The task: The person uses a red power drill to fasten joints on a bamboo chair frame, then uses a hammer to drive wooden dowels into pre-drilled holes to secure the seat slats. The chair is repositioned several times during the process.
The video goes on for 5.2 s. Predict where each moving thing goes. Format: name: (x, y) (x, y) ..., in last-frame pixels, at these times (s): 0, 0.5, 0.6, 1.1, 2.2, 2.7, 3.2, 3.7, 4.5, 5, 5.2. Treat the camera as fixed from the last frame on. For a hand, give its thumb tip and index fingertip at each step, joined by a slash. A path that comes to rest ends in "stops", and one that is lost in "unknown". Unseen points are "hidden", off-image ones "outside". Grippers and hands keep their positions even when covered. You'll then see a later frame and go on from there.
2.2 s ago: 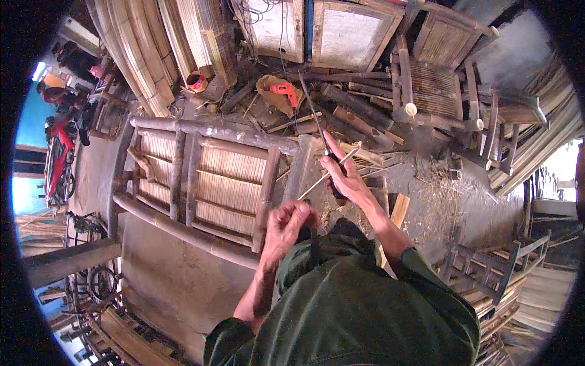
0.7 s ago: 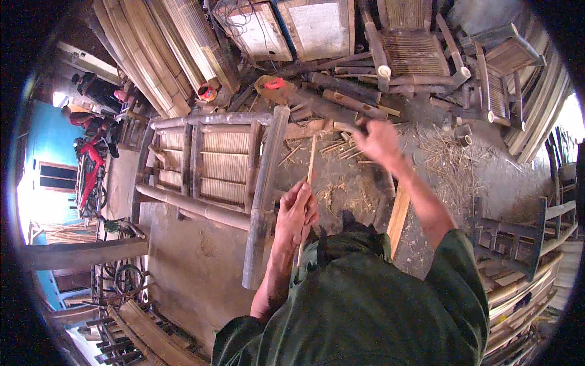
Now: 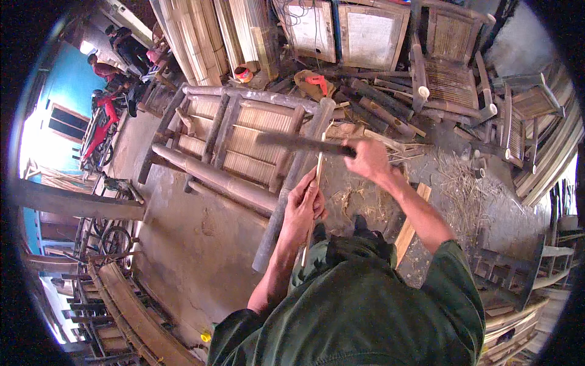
machete with dark blade: (318, 146) (332, 127) (313, 146) (368, 146) (394, 219) (364, 257) (354, 258) (360, 246) (365, 230) (389, 249) (339, 213)
thin bamboo stick: (314, 197) (299, 207) (306, 205) (347, 216) (338, 163) (342, 184) (333, 185) (331, 191) (331, 184) (330, 189) (329, 188)
left hand: (317, 184)/(320, 169) (302, 191)/(308, 176) (310, 189)/(315, 173) (349, 210)/(354, 195) (333, 176)/(327, 180) (330, 188)/(327, 188) (319, 187)/(317, 187) (316, 187)/(313, 187) (321, 189)/(319, 185) (328, 193)/(327, 190) (331, 191)/(329, 189)
right hand: (349, 153)/(351, 144) (350, 139)/(353, 130) (340, 148)/(340, 138) (375, 154)/(379, 153) (384, 227)/(398, 222) (346, 261)/(347, 264) (336, 261)/(337, 264) (347, 250)/(352, 253) (360, 231)/(367, 232) (363, 233)/(365, 236) (336, 228)/(341, 228)

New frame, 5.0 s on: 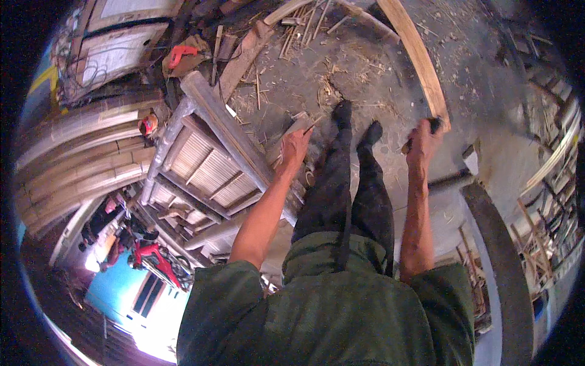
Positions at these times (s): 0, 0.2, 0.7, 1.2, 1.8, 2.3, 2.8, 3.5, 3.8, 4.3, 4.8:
machete with dark blade: (426, 128) (338, 144) (383, 129) (412, 108) (352, 146) (299, 161) (277, 167) (273, 151) (278, 160) (290, 183) (285, 180)
thin bamboo stick: (303, 134) (301, 136) (300, 139) (300, 141) (300, 141) (294, 144) (294, 144) (294, 144) (294, 144) (304, 140) (278, 144)
left hand: (307, 135)/(303, 132) (307, 131)/(303, 130) (306, 134)/(303, 130) (312, 135)/(306, 137) (311, 137)/(307, 138) (260, 155)/(242, 153) (250, 160)/(245, 161) (250, 160)/(249, 163) (250, 159)/(247, 161) (323, 134)/(318, 117) (288, 120)/(289, 117)
right hand: (382, 139)/(387, 137) (351, 163)/(355, 156) (376, 141)/(380, 136) (386, 134)/(387, 132) (356, 163)/(360, 156) (305, 186)/(311, 170) (283, 187)/(286, 179) (282, 184)/(285, 172) (288, 181)/(291, 180) (298, 192)/(298, 183) (287, 190)/(286, 181)

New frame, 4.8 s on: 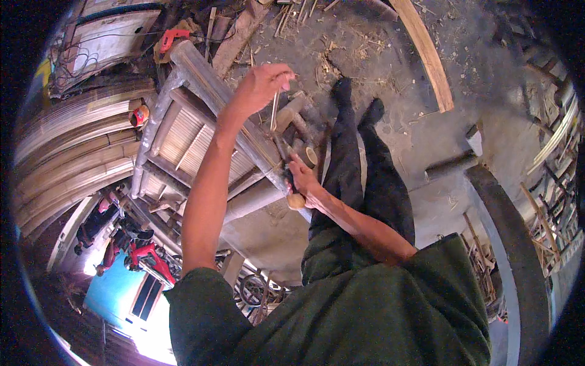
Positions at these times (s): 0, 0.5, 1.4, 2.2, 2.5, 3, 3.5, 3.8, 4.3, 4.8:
machete with dark blade: (283, 154) (317, 116) (395, 57) outside (388, 106) outside hidden (390, 92) (428, 134) (361, 146)
thin bamboo stick: (276, 102) (279, 106) (319, 188) (468, 215) (469, 182) (460, 231) (469, 237) (478, 232) (453, 217) (357, 259)
left hand: (287, 74)/(289, 74) (221, 109)/(232, 101) (314, 185)/(299, 150) (471, 218)/(472, 195) (466, 182)/(468, 169) (463, 232)/(466, 183) (468, 246)/(467, 198) (482, 222)/(477, 173) (454, 203)/(457, 183) (359, 256)/(365, 244)
right hand: (286, 164)/(284, 156) (317, 136)/(323, 122) (397, 76)/(364, 24) (448, 22)/(447, 10) (440, 91)/(435, 74) outside outside (441, 55)/(428, 34) (431, 138)/(421, 126) (391, 153)/(383, 132)

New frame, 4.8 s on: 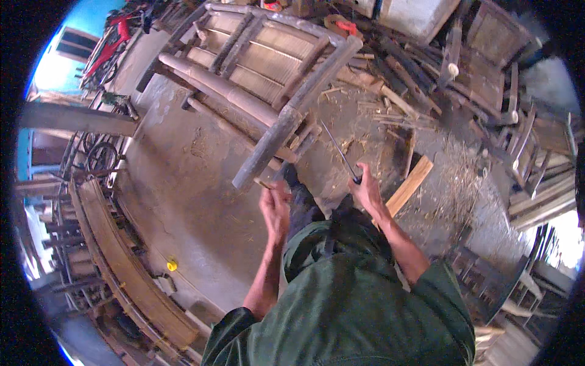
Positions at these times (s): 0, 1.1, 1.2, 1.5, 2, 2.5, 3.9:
machete with dark blade: (343, 157) (262, 165) (261, 161) (266, 164) (253, 160) (266, 162) (281, 147)
thin bamboo stick: (270, 188) (230, 177) (232, 176) (236, 179) (237, 184) (239, 179) (237, 152)
left hand: (277, 186)/(286, 187) (235, 167)/(231, 171) (235, 168)/(231, 172) (242, 166)/(240, 173) (245, 172)/(241, 177) (245, 169)/(243, 175) (247, 152)/(245, 150)
right hand: (349, 176)/(356, 168) (269, 183)/(274, 181) (266, 182)/(271, 181) (272, 183)/(277, 178) (265, 182)/(271, 183) (274, 185)/(283, 186) (310, 138)/(315, 135)

